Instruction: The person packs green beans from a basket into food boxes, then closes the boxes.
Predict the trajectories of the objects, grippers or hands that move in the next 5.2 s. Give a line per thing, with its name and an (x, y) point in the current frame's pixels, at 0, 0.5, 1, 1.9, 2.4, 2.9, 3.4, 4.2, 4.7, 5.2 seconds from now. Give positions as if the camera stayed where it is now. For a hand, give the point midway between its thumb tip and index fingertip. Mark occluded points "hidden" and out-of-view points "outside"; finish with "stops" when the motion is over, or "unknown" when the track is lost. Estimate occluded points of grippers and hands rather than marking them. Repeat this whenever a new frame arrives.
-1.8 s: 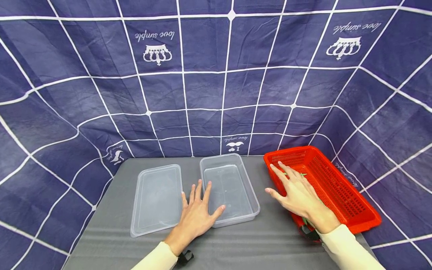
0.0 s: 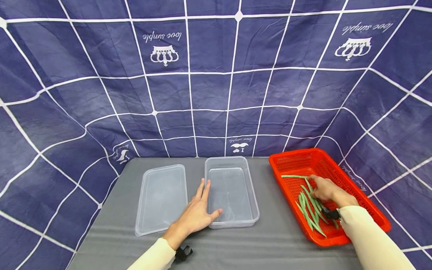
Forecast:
green bean: (311, 189) (308, 188) (303, 180) (267, 163) (242, 163) (226, 163) (223, 162) (226, 175) stops
right hand: (311, 189) (311, 192) (304, 181) (269, 166) (243, 165) (225, 164) (220, 164) (220, 162) (230, 159) (247, 159)

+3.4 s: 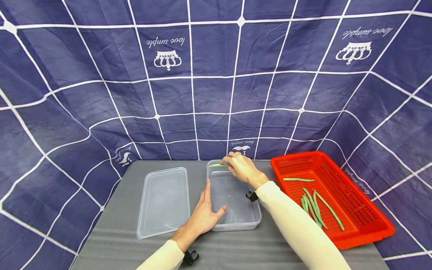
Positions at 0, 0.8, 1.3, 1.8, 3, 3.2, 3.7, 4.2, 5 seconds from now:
green bean: (225, 165) (228, 178) stops
green bean: (299, 179) (299, 179) (299, 179) (299, 179) (299, 179) (298, 179) (298, 182) (296, 178) (289, 168)
right hand: (222, 167) (222, 165) (232, 162) (250, 162) (292, 181) (294, 184) (298, 186) (297, 182) (293, 171)

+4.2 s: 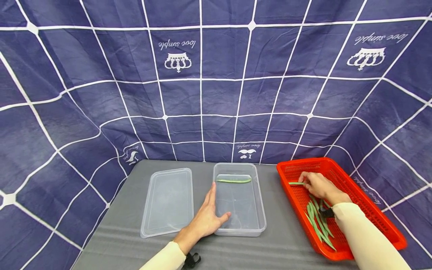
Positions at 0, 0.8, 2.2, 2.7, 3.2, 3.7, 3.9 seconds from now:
green bean: (303, 184) (296, 172) (253, 166) (242, 166) (235, 165) (234, 165) (234, 179)
right hand: (304, 187) (300, 176) (255, 167) (242, 168) (235, 168) stops

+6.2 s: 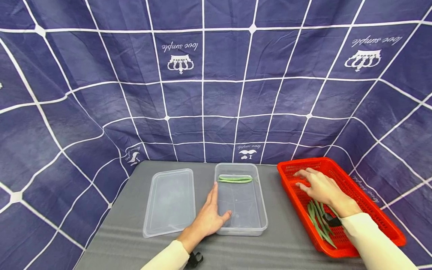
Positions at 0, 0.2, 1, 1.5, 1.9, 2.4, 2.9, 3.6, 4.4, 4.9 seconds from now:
green bean: hidden hidden hidden (318, 205) (316, 198) (311, 192) (306, 184) (287, 174) (262, 173) (248, 174)
right hand: (295, 183) (303, 190) (312, 219) (313, 207) (310, 199) (308, 194) (303, 185) (285, 175) (260, 175) (245, 176)

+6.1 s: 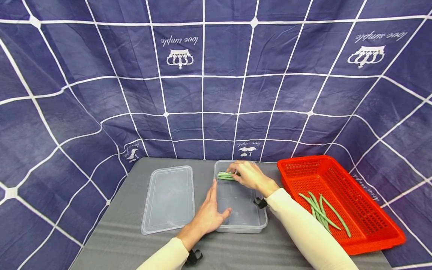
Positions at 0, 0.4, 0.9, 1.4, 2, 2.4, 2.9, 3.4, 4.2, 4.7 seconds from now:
green bean: (233, 174) (232, 174) (236, 184) stops
right hand: (227, 176) (224, 176) (227, 177) (233, 176) (254, 176) (273, 179) (297, 182) (305, 200) (309, 208) (309, 204)

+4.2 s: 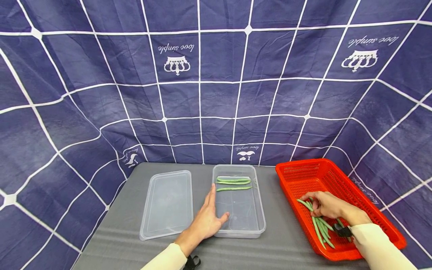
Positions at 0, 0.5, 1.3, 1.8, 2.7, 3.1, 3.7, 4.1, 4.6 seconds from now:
green bean: (313, 210) (311, 208) (306, 196) (298, 188) (270, 182) (259, 181) (249, 181) (243, 181) (239, 181)
right hand: (308, 212) (307, 208) (304, 196) (295, 188) (266, 183) (256, 182) (245, 182) (239, 183) (235, 183)

